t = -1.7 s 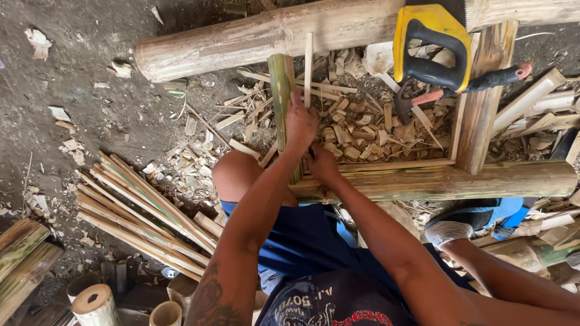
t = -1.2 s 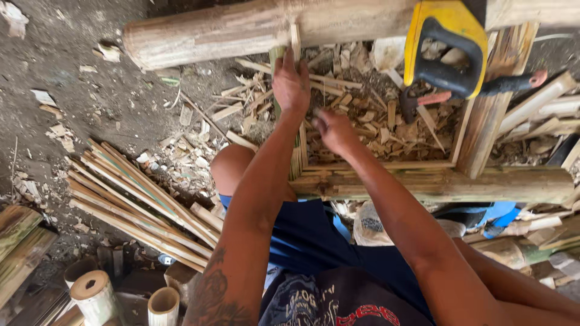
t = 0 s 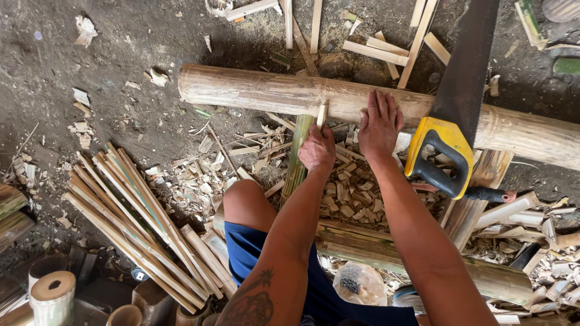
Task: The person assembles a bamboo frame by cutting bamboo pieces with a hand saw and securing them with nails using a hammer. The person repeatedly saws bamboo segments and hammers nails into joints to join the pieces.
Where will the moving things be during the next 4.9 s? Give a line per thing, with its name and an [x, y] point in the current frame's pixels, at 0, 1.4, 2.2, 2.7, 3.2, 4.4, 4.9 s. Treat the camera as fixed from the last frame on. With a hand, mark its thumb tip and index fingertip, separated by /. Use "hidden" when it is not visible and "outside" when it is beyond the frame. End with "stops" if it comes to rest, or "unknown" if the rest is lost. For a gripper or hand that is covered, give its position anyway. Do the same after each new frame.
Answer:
hand saw with yellow and black handle: [458, 98] [339, 149] [337, 154] [333, 144] [347, 161] [329, 124] [335, 129]
thin pale bamboo strip: [319, 127] [289, 121] [281, 134] [283, 132] [280, 126] [286, 116] [283, 127]
left hand: [324, 127]/[321, 138] [316, 109]/[312, 121] [313, 105]/[303, 111] [313, 105]/[302, 112] [313, 103]/[298, 121] [305, 100]/[304, 103] [309, 105]/[306, 102]
right hand: [363, 112]/[371, 90] [356, 200]/[358, 195] [362, 226]/[365, 211] [360, 213]/[364, 195] [366, 217]/[369, 209] [357, 175]/[360, 167] [355, 181]/[357, 176]

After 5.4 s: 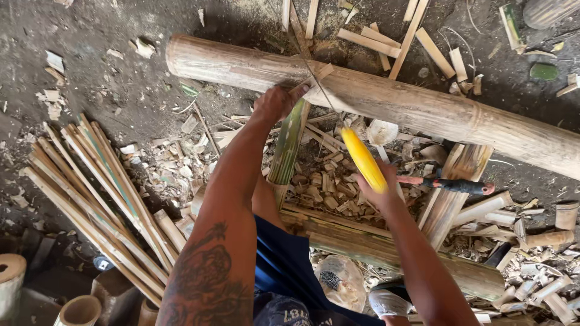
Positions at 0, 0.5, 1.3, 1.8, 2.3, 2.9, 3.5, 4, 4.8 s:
hand saw with yellow and black handle: [337, 116] [330, 121] [331, 130] [339, 103] [327, 123] [328, 126] [344, 143] [343, 142] [331, 124]
thin pale bamboo strip: [276, 104] [268, 116] [270, 114] [261, 105] [263, 97] [279, 100] [276, 110] [275, 112] [303, 89]
left hand: [307, 90]/[294, 96] [300, 88]/[301, 94] [301, 91]/[292, 108] [290, 78]/[284, 83] [243, 101]/[256, 103] [296, 93]/[292, 97] [303, 87]/[291, 100] [299, 83]/[291, 92] [292, 92]/[296, 95]
right hand: [355, 177]/[361, 170] [350, 182]/[350, 177] [351, 190]/[351, 181] [354, 170]/[356, 164] [339, 187]/[341, 183] [343, 188]/[343, 181] [365, 200]/[367, 194] [362, 191]/[365, 187] [349, 190]/[348, 187]

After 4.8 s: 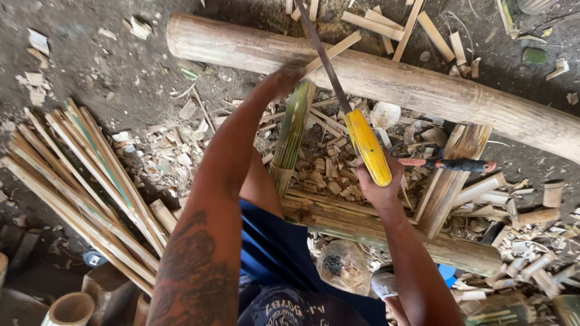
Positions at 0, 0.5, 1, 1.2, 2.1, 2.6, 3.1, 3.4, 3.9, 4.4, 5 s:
hand saw with yellow and black handle: [343, 100] [349, 135] [343, 129] [319, 54] [432, 110] hidden hidden hidden hidden hidden hidden
claw hammer with orange and black handle: [436, 164] [436, 164] [436, 164] [436, 164] [437, 172] [463, 256] [380, 256] [368, 237] [366, 235] [364, 238] [343, 280]
thin pale bamboo strip: [310, 67] [311, 61] [314, 65] [314, 67] [341, 163] [352, 223] [351, 219] [351, 219] [351, 219] [349, 210] [350, 215]
left hand: [301, 68]/[302, 73] [309, 60]/[293, 79] [310, 64]/[296, 83] [310, 67]/[298, 77] [319, 168]/[337, 155] [336, 228]/[348, 219] [345, 261]/[351, 253] [326, 264]/[325, 258] [313, 233]/[322, 232] [304, 213]/[304, 212] [305, 218]/[304, 215]
right hand: [364, 163]/[363, 160] [366, 190]/[366, 183] [353, 163]/[353, 163] [340, 111]/[340, 107] [432, 176]/[430, 163] [446, 241]/[455, 245] [372, 250]/[382, 235] [364, 233]/[371, 224] [360, 232]/[368, 228] [360, 232]/[368, 225] [340, 271]/[343, 261]

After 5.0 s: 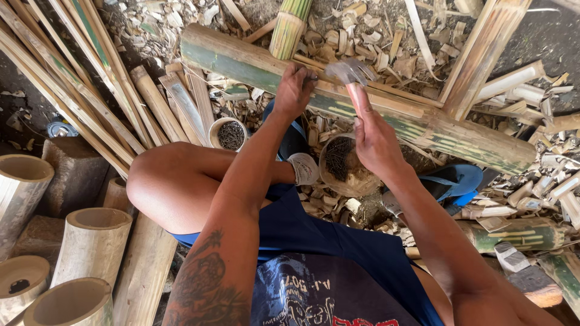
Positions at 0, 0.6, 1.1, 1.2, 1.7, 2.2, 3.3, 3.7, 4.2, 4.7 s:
claw hammer with orange and black handle: [362, 110] [353, 104] [357, 105] [360, 103] [362, 102] [361, 107] [408, 113] [407, 111] [435, 126] [419, 131]
left hand: [314, 82]/[313, 76] [313, 81]/[314, 76] [321, 88]/[319, 80] [321, 86]/[320, 80] [319, 87]/[318, 83] [319, 87]/[318, 83] [352, 159]/[358, 157] [377, 97]/[377, 94] stops
right hand: [355, 123]/[364, 88] [347, 116]/[354, 85] [352, 119]/[358, 87] [354, 117]/[360, 87] [353, 118]/[356, 87] [358, 117]/[369, 85] [393, 112]/[403, 103] [393, 113]/[401, 107] [416, 136]/[442, 108] [406, 144]/[425, 109]

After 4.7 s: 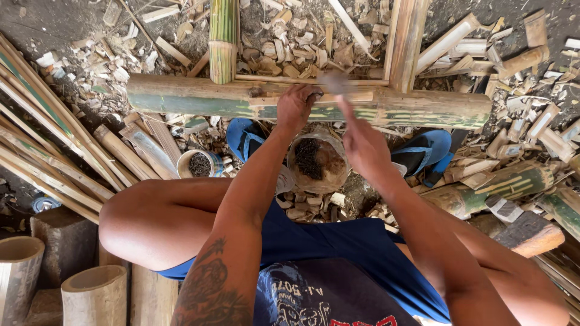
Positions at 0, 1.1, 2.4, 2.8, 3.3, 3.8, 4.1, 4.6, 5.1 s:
claw hammer with orange and black handle: [350, 118] [377, 127] [403, 123] [402, 118] [396, 116] [409, 114] [397, 127] [325, 94] [298, 49]
thin pale bamboo strip: [310, 99] [312, 99] [314, 98] [312, 99] [312, 102] [310, 100] [313, 101] outside [241, 18]
left hand: [317, 97]/[318, 93] [317, 138]/[322, 136] [358, 91]/[357, 88] [356, 93]/[357, 91] [356, 93]/[357, 90] [355, 93]/[356, 89] [347, 102]/[351, 94] [246, 47]/[250, 32] [246, 62]/[249, 59]
right hand: [348, 132]/[348, 96] [370, 137]/[377, 103] [396, 136]/[409, 102] [395, 129]/[404, 92] [392, 125]/[398, 90] [393, 122]/[408, 86] [388, 134]/[400, 99] [324, 98]/[325, 66] [296, 56]/[291, 20]

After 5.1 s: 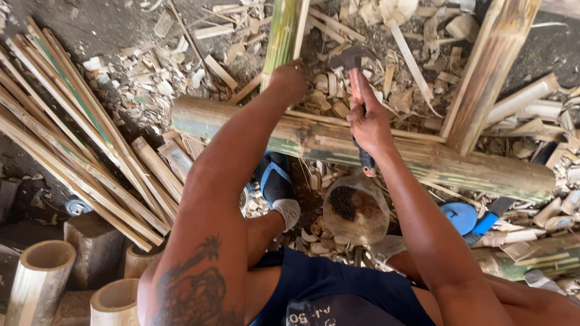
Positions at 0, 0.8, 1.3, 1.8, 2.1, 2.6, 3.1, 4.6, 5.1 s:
claw hammer with orange and black handle: [360, 101] outside [339, 24] [331, 44] [345, 63] [332, 141] [328, 142] [308, 134] [332, 108]
thin pale bamboo strip: [298, 47] [305, 34] [306, 43] [302, 33] [301, 36] [298, 49] [298, 49] [296, 41] [300, 39]
left hand: [296, 94]/[298, 89] [299, 99]/[297, 98] [306, 96]/[302, 96] [299, 99]/[300, 96] [292, 104]/[302, 95] [303, 69]/[265, 22] [301, 67]/[265, 21] [298, 65]/[262, 20] [305, 46]/[266, 3]
right hand: [356, 107]/[360, 72] [339, 5]/outside [336, 20]/[343, 1] [330, 28]/[325, 28] [340, 57]/[335, 53] [333, 131]/[325, 127] [329, 132]/[316, 130] [309, 131]/[302, 133] [327, 109]/[324, 112]

